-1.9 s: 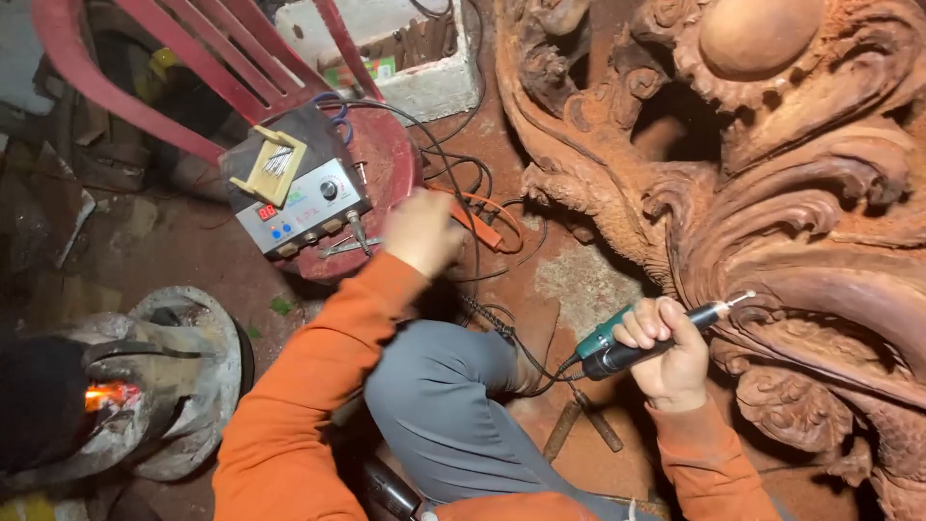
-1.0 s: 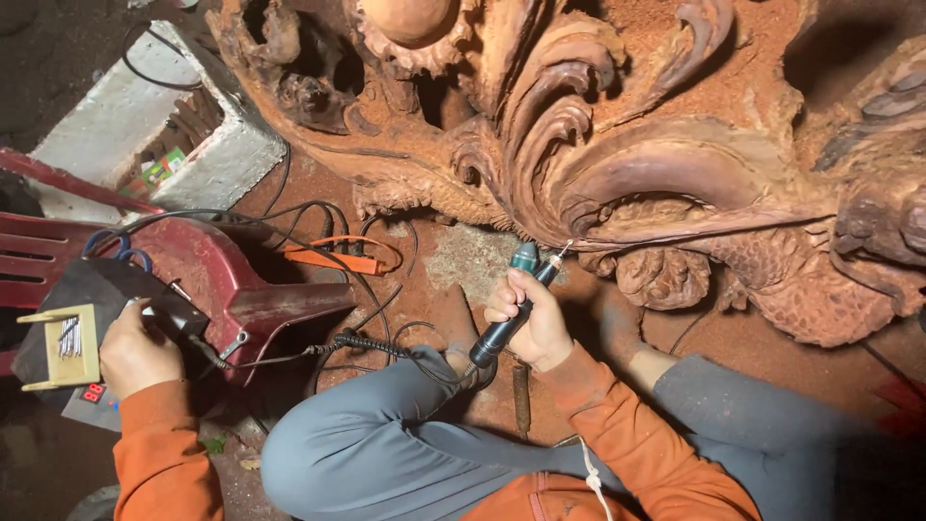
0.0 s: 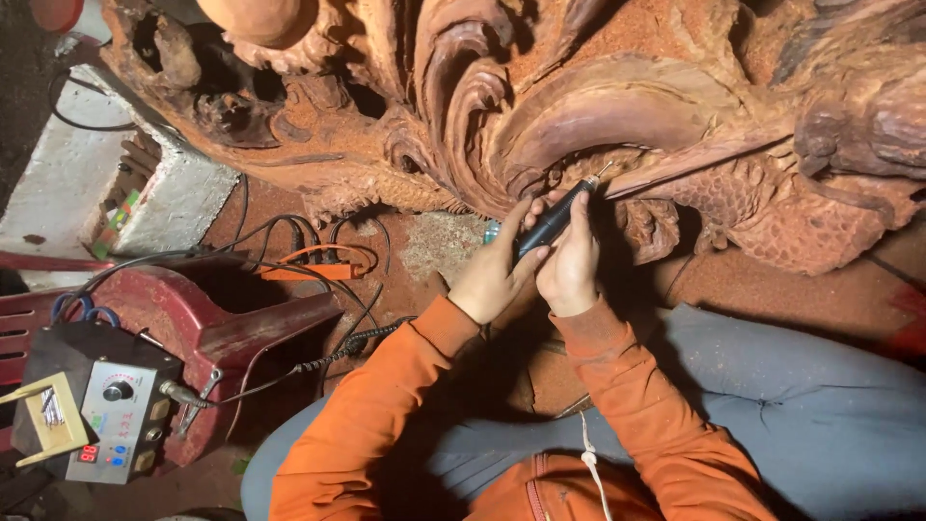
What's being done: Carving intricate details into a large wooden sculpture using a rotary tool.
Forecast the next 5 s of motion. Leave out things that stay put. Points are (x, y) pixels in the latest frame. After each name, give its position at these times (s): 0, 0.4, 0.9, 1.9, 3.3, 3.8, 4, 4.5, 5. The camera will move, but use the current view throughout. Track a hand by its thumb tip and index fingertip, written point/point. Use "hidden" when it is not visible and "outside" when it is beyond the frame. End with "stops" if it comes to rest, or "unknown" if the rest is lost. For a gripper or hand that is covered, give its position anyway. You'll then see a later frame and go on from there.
black rotary carving handpiece: (553, 220) (569, 207) (570, 201) (561, 210) (553, 213) (554, 214) (557, 214) (554, 212) (561, 206)
left hand: (543, 250)/(528, 199) (559, 236)/(565, 195) (565, 234)/(566, 187) (560, 243)/(554, 197) (553, 249)/(545, 204) (554, 247)/(548, 203) (554, 245)/(552, 201) (553, 247)/(549, 204) (547, 237)/(559, 195)
right hand: (588, 192)/(554, 199) (602, 181)/(570, 180) (595, 179)/(567, 175) (580, 185)/(551, 185) (572, 191)/(543, 191) (573, 191)/(545, 190) (577, 191)/(547, 189) (575, 191)/(547, 189) (590, 186)/(557, 182)

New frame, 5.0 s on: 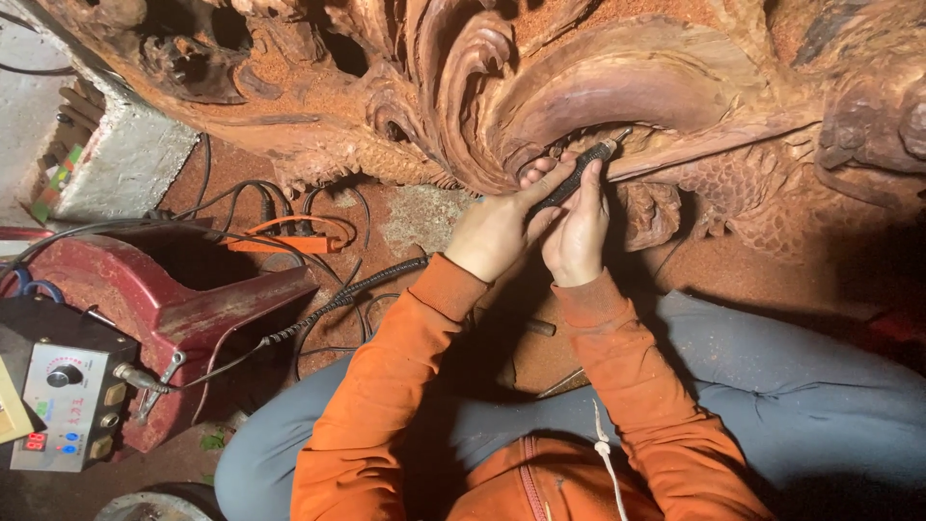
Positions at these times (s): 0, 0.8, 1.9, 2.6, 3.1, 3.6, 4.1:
left hand: (551, 216)/(567, 170) (537, 200)/(541, 191) (537, 179)/(543, 179) (548, 199)/(551, 184) (540, 199)/(548, 180) (533, 199)/(538, 183) (546, 194)/(557, 175)

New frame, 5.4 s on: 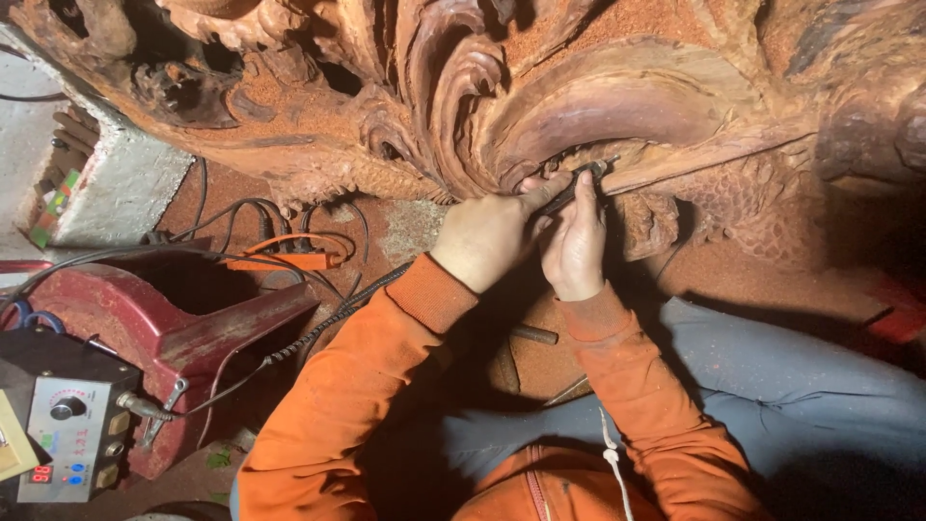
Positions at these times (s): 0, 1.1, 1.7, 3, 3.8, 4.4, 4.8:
left hand: (534, 222)/(552, 186) (534, 221)/(538, 196) (530, 219)/(543, 184) (537, 197)/(544, 190) (539, 195)/(544, 184) (550, 181)/(546, 184) (554, 175)/(547, 188)
right hand: (593, 177)/(557, 172) (583, 171)/(557, 173) (583, 173)/(560, 171) (599, 170)/(569, 159) (603, 171)/(574, 162) (618, 170)/(581, 158) (617, 170)/(579, 158)

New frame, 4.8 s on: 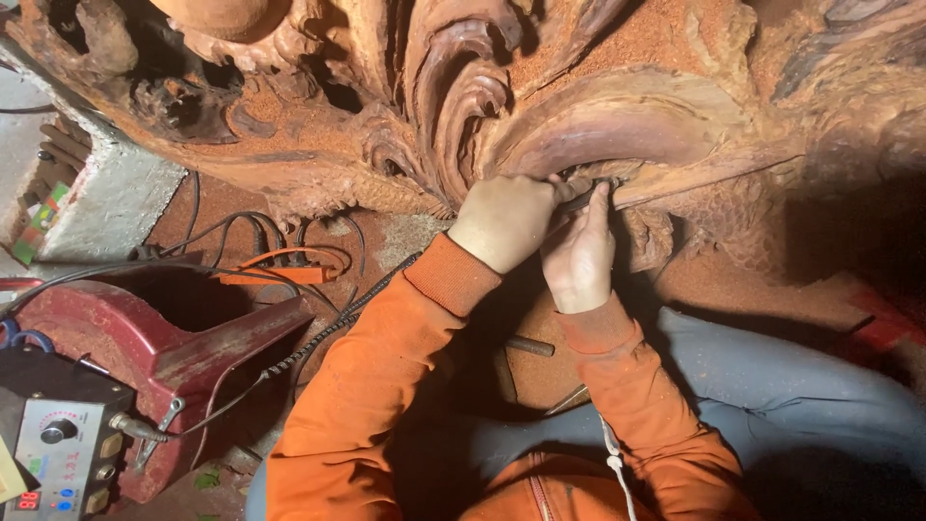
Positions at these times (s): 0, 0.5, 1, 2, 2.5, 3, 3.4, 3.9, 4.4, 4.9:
black rotary carving handpiece: (567, 207) (573, 208) (577, 206) (582, 205) (576, 207) (565, 209) (566, 208) (574, 208) (577, 208) (587, 204)
left hand: (548, 191)/(541, 204) (558, 218)/(578, 192) (564, 216)/(587, 187) (564, 224)/(591, 182) (560, 216)/(570, 194) (542, 219)/(555, 192) (542, 222)/(557, 201) (552, 220)/(561, 200) (545, 211)/(556, 192) (570, 214)/(591, 186)
right hand: (607, 186)/(571, 175) (622, 182)/(582, 175) (622, 182)/(583, 176) (624, 180)/(580, 175) (620, 183)/(576, 181) (608, 187)/(566, 187) (609, 187)/(566, 185) (616, 185)/(572, 182) (620, 183)/(578, 185) (631, 180)/(587, 177)

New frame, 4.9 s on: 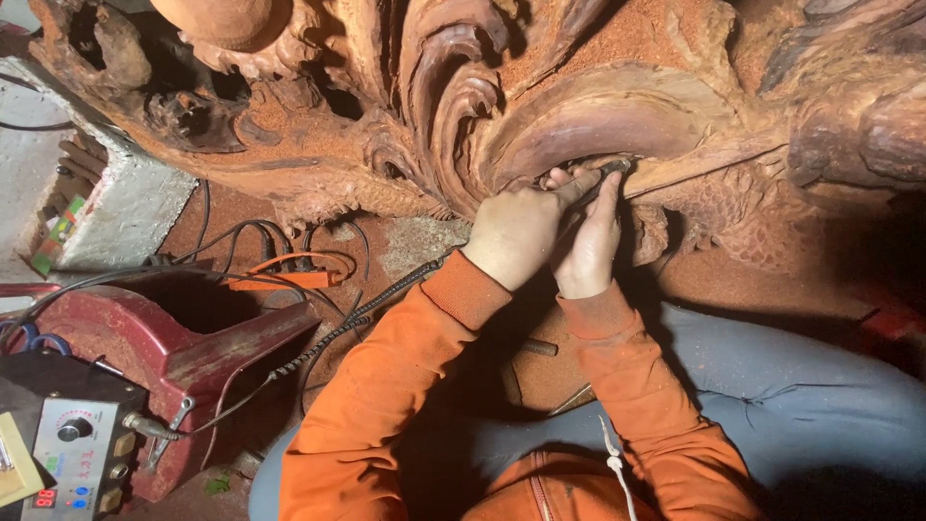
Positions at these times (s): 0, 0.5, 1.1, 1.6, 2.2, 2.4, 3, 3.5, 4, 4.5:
black rotary carving handpiece: (580, 200) (580, 201) (568, 196) (574, 200) (558, 203) (547, 206) (550, 207) (549, 208) (553, 207) (560, 206)
left hand: (563, 210)/(583, 182) (551, 206)/(557, 201) (548, 186)/(550, 197) (554, 195)/(556, 192) (539, 203)/(543, 204) (537, 226)/(538, 213) (536, 229)/(538, 211) (540, 226)/(543, 219) (543, 224)/(543, 215) (545, 228)/(551, 201)
right hand: (623, 175)/(580, 174) (620, 178)/(579, 181) (606, 185)/(579, 179) (610, 178)/(574, 174) (589, 183)/(565, 181) (576, 183)/(549, 182) (583, 184)/(553, 187) (585, 186)/(555, 187) (590, 180)/(558, 179) (595, 174)/(560, 176)

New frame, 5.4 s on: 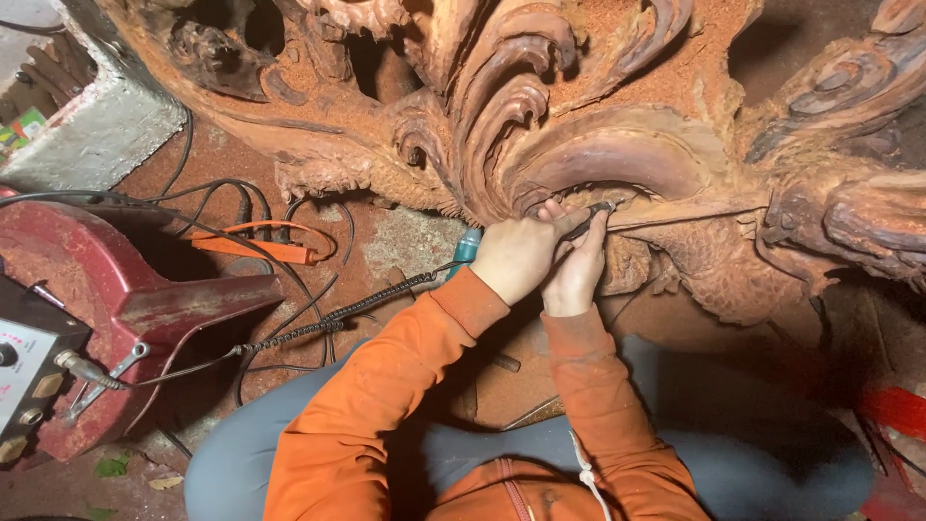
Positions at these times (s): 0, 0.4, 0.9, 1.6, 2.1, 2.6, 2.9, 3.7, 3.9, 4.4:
left hand: (563, 243)/(576, 223) (551, 225)/(547, 239) (554, 215)/(549, 227) (567, 206)/(561, 225) (563, 213)/(560, 231) (565, 247)/(570, 229) (568, 251)/(574, 224) stops

